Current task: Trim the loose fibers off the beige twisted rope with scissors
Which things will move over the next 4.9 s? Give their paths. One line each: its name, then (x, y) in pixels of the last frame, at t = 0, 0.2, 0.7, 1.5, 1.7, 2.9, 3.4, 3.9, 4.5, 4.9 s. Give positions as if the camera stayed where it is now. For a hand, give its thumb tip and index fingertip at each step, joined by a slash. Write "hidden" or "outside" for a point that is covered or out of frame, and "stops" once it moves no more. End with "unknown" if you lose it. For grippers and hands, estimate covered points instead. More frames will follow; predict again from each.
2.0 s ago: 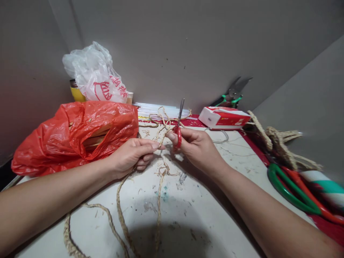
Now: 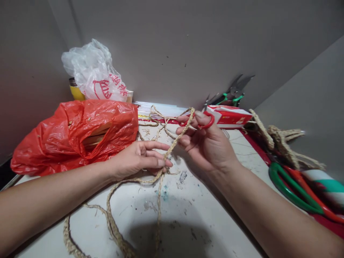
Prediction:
small red-handled scissors: (200, 118) (192, 116) (202, 116) (165, 142) (165, 140) (164, 140) (166, 143) (181, 126) (193, 115) (193, 116)
beige twisted rope: (162, 166) (160, 164) (154, 158) (148, 152) (148, 153) (146, 154) (145, 154) (147, 152) (157, 162) (156, 165)
left hand: (168, 163)/(170, 151) (167, 158)/(166, 150) (161, 152)/(161, 144) (153, 139)/(153, 131) (154, 139)/(151, 133) (154, 140)/(150, 137) (154, 140)/(151, 137) (154, 141)/(152, 136) (166, 157)/(166, 153) (167, 160)/(165, 154)
right hand: (196, 111)/(184, 121) (186, 118)/(174, 125) (185, 121)/(182, 127) (171, 152)/(177, 152) (171, 150)/(178, 148) (170, 149)/(178, 146) (171, 149)/(179, 150) (174, 134)/(184, 146) (177, 126)/(184, 136) (176, 127)/(181, 136)

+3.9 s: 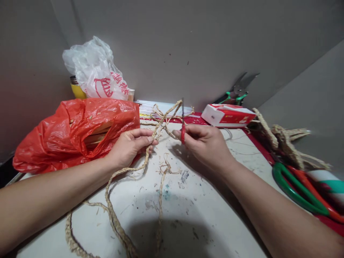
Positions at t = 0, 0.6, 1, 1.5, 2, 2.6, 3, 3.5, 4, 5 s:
small red-handled scissors: (183, 125) (197, 114) (196, 114) (196, 114) (170, 136) (166, 142) (168, 133) (186, 118) (175, 126) (166, 139)
beige twisted rope: (148, 151) (159, 161) (158, 164) (160, 164) (150, 152) (149, 152) (148, 151) (158, 159) (159, 160) (148, 151)
left hand: (156, 139)/(154, 135) (168, 156)/(168, 152) (169, 159)/(166, 153) (168, 160)/(169, 154) (159, 140)/(156, 138) (156, 137)/(150, 135) (154, 136)/(151, 134) (164, 154)/(170, 146) (168, 153)/(163, 151) (157, 138)/(155, 131)
right hand: (176, 133)/(186, 145) (179, 125)/(186, 135) (179, 126)/(183, 134) (178, 127)/(184, 137) (172, 148)/(185, 154) (171, 152)/(182, 151) (173, 143)/(182, 152) (174, 127)/(180, 138) (163, 137)/(170, 146) (171, 148)/(178, 146)

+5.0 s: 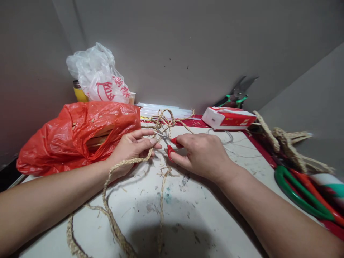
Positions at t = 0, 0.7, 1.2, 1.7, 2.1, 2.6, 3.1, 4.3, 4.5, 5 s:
beige twisted rope: (149, 153) (145, 152) (142, 154) stops
right hand: (172, 151)/(179, 149) (172, 150)/(180, 145) (175, 145)/(183, 147) (172, 150)/(179, 146) (174, 144)/(183, 147) (171, 147)/(180, 147) (170, 149)/(179, 145) (171, 145)/(179, 148) (170, 149)/(178, 149) (172, 145)/(180, 148)

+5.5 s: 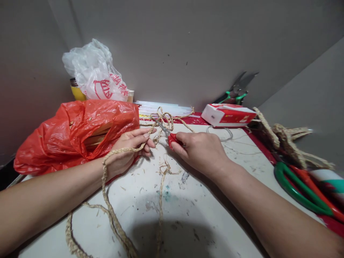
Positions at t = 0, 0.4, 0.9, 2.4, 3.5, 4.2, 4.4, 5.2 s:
small red-handled scissors: (168, 135) (165, 140) (164, 142) (164, 142) (163, 143) (164, 140) (168, 136) (184, 120)
beige twisted rope: (141, 148) (141, 146) (141, 147) (140, 149) (139, 149) (140, 145) (141, 146) (147, 151)
left hand: (151, 137)/(156, 132) (149, 138)/(152, 133) (151, 138)/(153, 133) (154, 139)/(149, 137) (152, 139)/(148, 137) (152, 141)/(153, 133) (151, 141)/(154, 133) (158, 147)/(161, 139)
right hand: (172, 143)/(178, 146) (169, 148)/(178, 149) (169, 149)/(177, 149) (170, 151)/(179, 149) (167, 152)/(178, 150) (170, 147)/(177, 149) (171, 145)/(179, 147) (174, 128)/(175, 126)

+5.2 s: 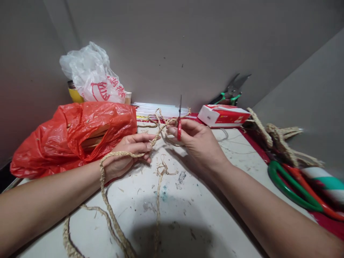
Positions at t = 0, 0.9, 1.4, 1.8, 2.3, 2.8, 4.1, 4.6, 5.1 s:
small red-handled scissors: (180, 122) (179, 124) (182, 123) (167, 129) (168, 127) (163, 135) (164, 137) (161, 140) (162, 140)
beige twisted rope: (144, 153) (153, 148) (156, 152) (155, 159) (157, 164) (133, 147) (138, 151) stops
left hand: (155, 149)/(158, 140) (158, 146)/(161, 151) (159, 150)/(170, 153) (166, 158)/(169, 152) (166, 164)/(175, 162) (145, 136)/(145, 132) (150, 140)/(150, 135) stops
right hand: (170, 129)/(171, 128) (171, 135)/(178, 137) (175, 131)/(184, 136) (169, 141)/(175, 147) (168, 139)/(172, 146) (170, 146)/(178, 150) (169, 145)/(176, 148) (166, 148)/(175, 146) (166, 149)/(175, 148)

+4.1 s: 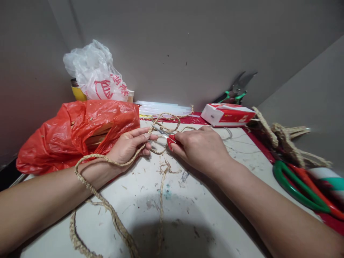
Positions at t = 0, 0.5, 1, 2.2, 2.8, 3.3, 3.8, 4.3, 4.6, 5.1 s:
right hand: (172, 143)/(179, 147) (169, 147)/(178, 144) (169, 147)/(178, 147) (170, 144)/(177, 145) (168, 145)/(178, 144) (168, 146)/(176, 139) (167, 147)/(177, 147) (167, 147)/(176, 141) (170, 142)/(178, 144) (169, 143)/(177, 144)

